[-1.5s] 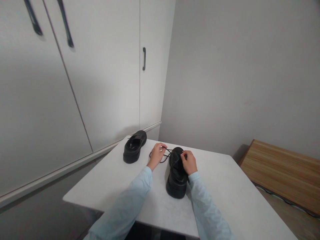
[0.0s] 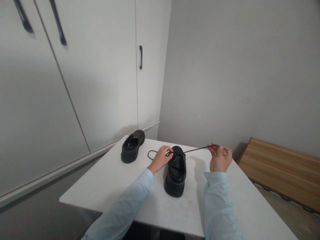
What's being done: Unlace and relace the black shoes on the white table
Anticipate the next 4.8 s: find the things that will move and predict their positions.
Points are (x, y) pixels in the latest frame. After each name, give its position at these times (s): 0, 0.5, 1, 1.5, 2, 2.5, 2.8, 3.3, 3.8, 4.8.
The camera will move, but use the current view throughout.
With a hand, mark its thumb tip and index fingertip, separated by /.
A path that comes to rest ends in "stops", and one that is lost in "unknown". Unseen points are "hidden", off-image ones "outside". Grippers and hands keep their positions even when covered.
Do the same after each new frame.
black shoelace: (194, 149) (195, 154) (192, 154) (188, 163) (188, 163) (186, 163) (185, 161) (176, 153) (167, 150) (165, 153)
left hand: (172, 154)/(173, 152) (180, 160)/(184, 158) (179, 160)/(182, 158) (179, 160)/(182, 158) (179, 161)/(181, 157) (179, 160)/(181, 159) (180, 159)/(181, 158) (176, 150)/(177, 152) (160, 138)/(160, 140) (164, 142)/(164, 143)
right hand: (221, 145)/(222, 148) (226, 148)/(228, 151) (198, 148)/(198, 150) (183, 156)/(186, 159) (182, 155)/(185, 157) (180, 155)/(182, 157) (180, 155)/(182, 156) (178, 162)/(180, 150) (179, 161)/(181, 151) (179, 162)/(182, 154)

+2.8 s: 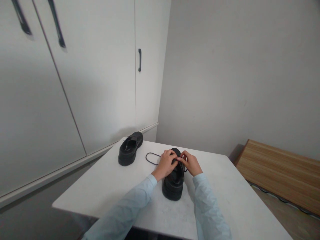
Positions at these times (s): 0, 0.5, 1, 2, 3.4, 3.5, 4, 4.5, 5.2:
black shoelace: (183, 164) (174, 156) (165, 153) (163, 155) (170, 158) (171, 158) (175, 158) (181, 155) (182, 161)
left hand: (177, 161)/(179, 160) (174, 153)/(175, 154) (158, 140)/(157, 143) (162, 144)/(161, 146) (173, 157)/(172, 159) (173, 157)/(172, 159) (174, 164)/(173, 151) stops
right hand: (177, 158)/(180, 158) (176, 164)/(178, 153) (176, 164)/(178, 153) (176, 164)/(180, 156) (173, 161)/(173, 161) (174, 161)/(174, 161) (176, 160)/(177, 161) (188, 152)/(189, 155) (187, 158)/(188, 161)

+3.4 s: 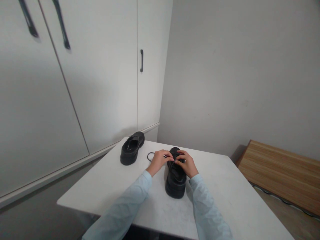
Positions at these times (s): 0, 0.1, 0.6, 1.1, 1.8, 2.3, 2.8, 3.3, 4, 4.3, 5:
black shoelace: (171, 158) (172, 158) (177, 158) (183, 155) (184, 161) (176, 162) (164, 158) (163, 159) (176, 154) (177, 155) (186, 151)
left hand: (174, 157)/(174, 159) (174, 157)/(173, 159) (175, 164)/(174, 151) (175, 163)/(175, 152) (174, 164)/(174, 153) (167, 150)/(169, 147) (163, 157)/(164, 155) (160, 153)/(160, 153) (174, 154)/(175, 155) (176, 155)/(177, 156) (179, 160)/(180, 156)
right hand: (175, 161)/(175, 161) (175, 161)/(175, 161) (178, 160)/(178, 161) (190, 152)/(191, 155) (188, 158)/(189, 161) (183, 164)/(181, 166) (185, 153)/(185, 152) (187, 153)/(186, 153) (179, 155)/(176, 153) (179, 155)/(176, 155) (189, 152)/(191, 152)

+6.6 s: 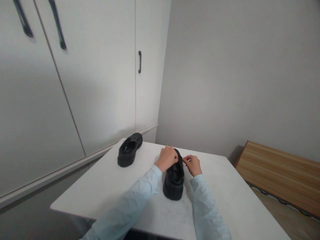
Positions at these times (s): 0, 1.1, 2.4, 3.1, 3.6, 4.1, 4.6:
black shoelace: (182, 159) (180, 159) (179, 152) (172, 153) (163, 154) (159, 151) (168, 156)
left hand: (177, 158)/(176, 160) (177, 157)/(177, 159) (162, 144)/(161, 147) (153, 139)/(153, 141) (150, 137)/(150, 139) (148, 138)/(148, 138) (166, 153)/(166, 152)
right hand: (183, 159)/(182, 161) (182, 157)/(180, 157) (187, 152)/(187, 152) (185, 153)/(185, 156) (182, 161)/(185, 162) (178, 158)/(176, 159) (177, 157)/(173, 160)

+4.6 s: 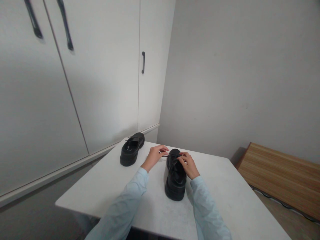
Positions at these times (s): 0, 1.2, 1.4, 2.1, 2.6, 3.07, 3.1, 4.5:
black shoelace: (170, 156) (173, 158) (173, 158) (174, 159) (174, 159) (175, 159) (175, 159) (192, 158)
left hand: (169, 153)/(169, 152) (172, 158)/(173, 156) (172, 159)/(172, 158) (173, 159)/(173, 158) (173, 160)/(173, 156) (174, 161)/(173, 156) (175, 161)/(173, 156) (175, 164)/(175, 153)
right hand: (179, 157)/(176, 160) (179, 158)/(174, 160) (179, 158)/(174, 159) (177, 158)/(175, 161) (175, 157)/(175, 162) (177, 158)/(175, 163) (177, 158)/(175, 163) (217, 150)/(213, 155)

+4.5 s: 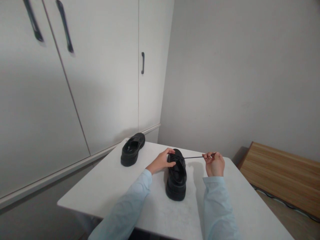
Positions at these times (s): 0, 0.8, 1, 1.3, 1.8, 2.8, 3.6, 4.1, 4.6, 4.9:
black shoelace: (192, 157) (182, 160) (182, 160) (181, 161) (181, 162) (181, 163) (176, 160) (174, 162) stops
left hand: (175, 164)/(175, 153) (176, 164)/(178, 154) (178, 164)/(179, 155) (178, 163)/(178, 161) (179, 165)/(179, 163) (180, 163)/(179, 163) (173, 151)/(171, 152) (173, 157)/(172, 159) (171, 161)/(169, 164) (171, 154)/(171, 157)
right hand: (217, 149)/(213, 154) (181, 159)/(183, 156) (181, 159)/(182, 157) (181, 160)/(182, 157) (179, 160)/(180, 158) (177, 168)/(178, 155) (178, 170)/(178, 155) (178, 170)/(178, 155) (178, 170)/(178, 155) (180, 163)/(179, 155)

